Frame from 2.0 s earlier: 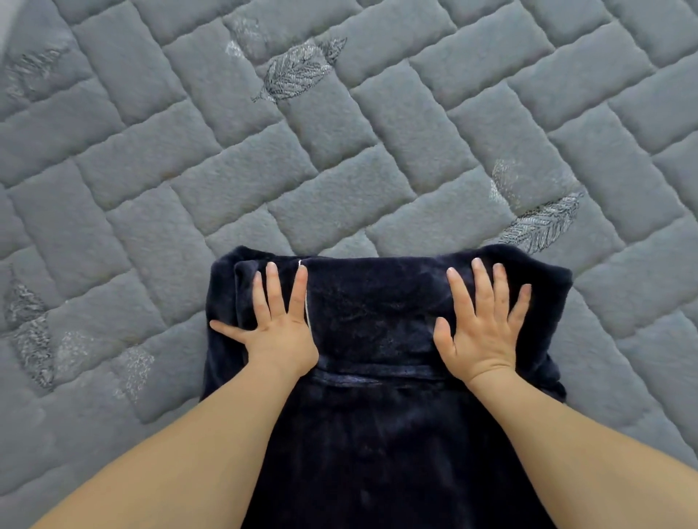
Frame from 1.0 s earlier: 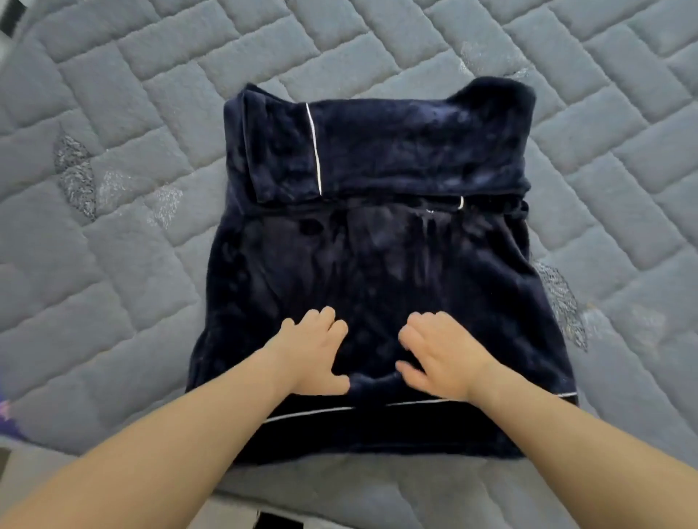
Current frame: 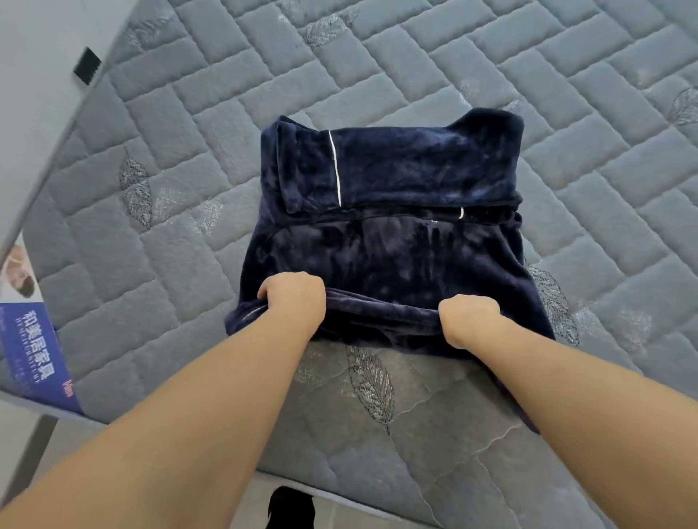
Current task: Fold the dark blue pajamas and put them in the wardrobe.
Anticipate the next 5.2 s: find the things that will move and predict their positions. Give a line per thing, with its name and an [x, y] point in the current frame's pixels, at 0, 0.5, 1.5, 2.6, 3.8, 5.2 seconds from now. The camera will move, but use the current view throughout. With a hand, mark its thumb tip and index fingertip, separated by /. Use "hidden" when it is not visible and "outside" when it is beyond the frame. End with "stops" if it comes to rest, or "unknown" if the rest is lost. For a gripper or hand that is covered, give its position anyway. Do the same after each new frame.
dark blue pajamas: [387, 240] [399, 197] [394, 194] [318, 208] [450, 287] [350, 249]
left hand: [295, 303]/[300, 296] [320, 127]/[303, 114] [314, 153]/[306, 150] [240, 227]/[255, 233] [559, 391]/[559, 373] [307, 227]/[296, 232]
right hand: [460, 325]/[452, 321] [490, 140]/[490, 133] [452, 144]/[455, 142] [243, 165]/[276, 174] [591, 294]/[571, 307] [358, 172]/[365, 186]

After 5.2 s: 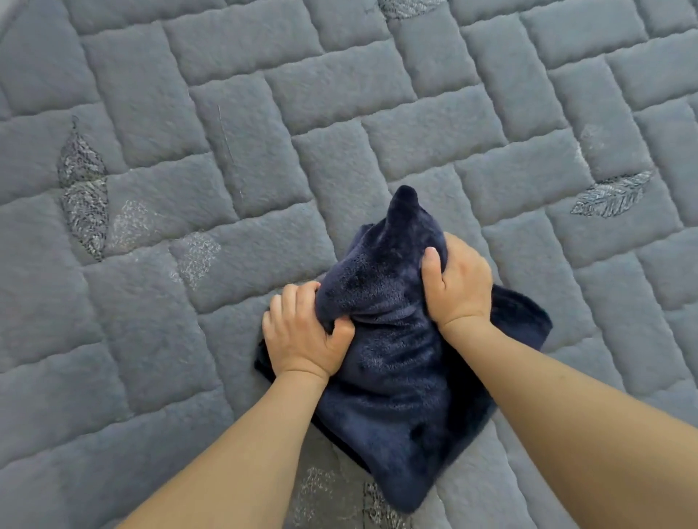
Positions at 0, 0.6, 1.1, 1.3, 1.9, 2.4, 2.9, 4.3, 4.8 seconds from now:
dark blue pajamas: [398, 354] [559, 465] hidden hidden hidden hidden hidden hidden hidden
left hand: [341, 307]/[319, 296] [584, 418]/[547, 410] unknown
right hand: [432, 245]/[432, 258] outside/[674, 421] unknown

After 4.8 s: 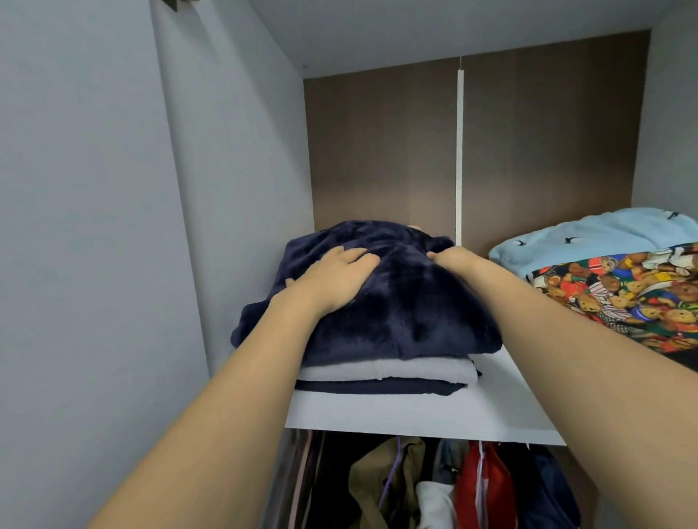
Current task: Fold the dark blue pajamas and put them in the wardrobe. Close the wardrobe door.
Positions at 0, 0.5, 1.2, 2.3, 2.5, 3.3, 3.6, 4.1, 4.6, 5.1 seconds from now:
dark blue pajamas: [376, 297] [378, 300] outside outside outside hidden hidden hidden hidden hidden
white wardrobe door: [93, 251] [93, 251] [93, 251] outside [356, 428] [373, 328] [371, 343] [423, 355] outside outside
left hand: [376, 252]/[370, 247] [364, 259]/[370, 259] [47, 385]/[49, 341] unknown
right hand: [429, 256]/[443, 247] [413, 256]/[413, 247] [298, 218]/[269, 146] unknown

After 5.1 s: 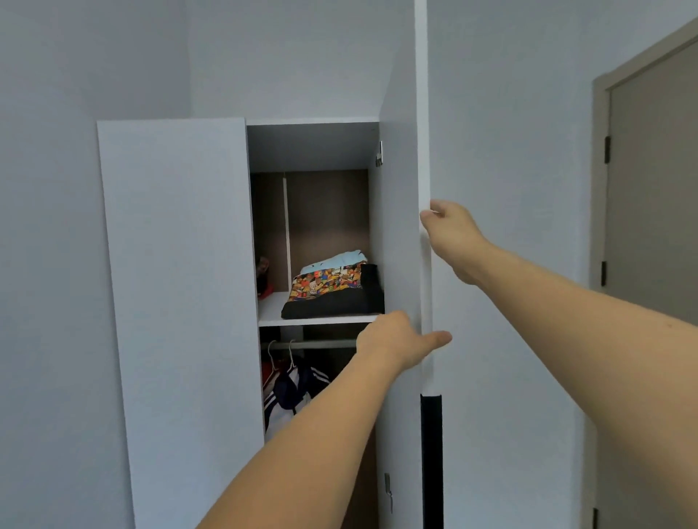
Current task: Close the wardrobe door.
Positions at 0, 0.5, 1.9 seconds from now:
white wardrobe door: [409, 294] [378, 307] [343, 271]
left hand: [448, 332]/[405, 331] [366, 330]/[331, 314] [256, 301]/[249, 261]
right hand: [431, 213]/[422, 218] [379, 222]/[365, 208] [284, 290]/[284, 253]

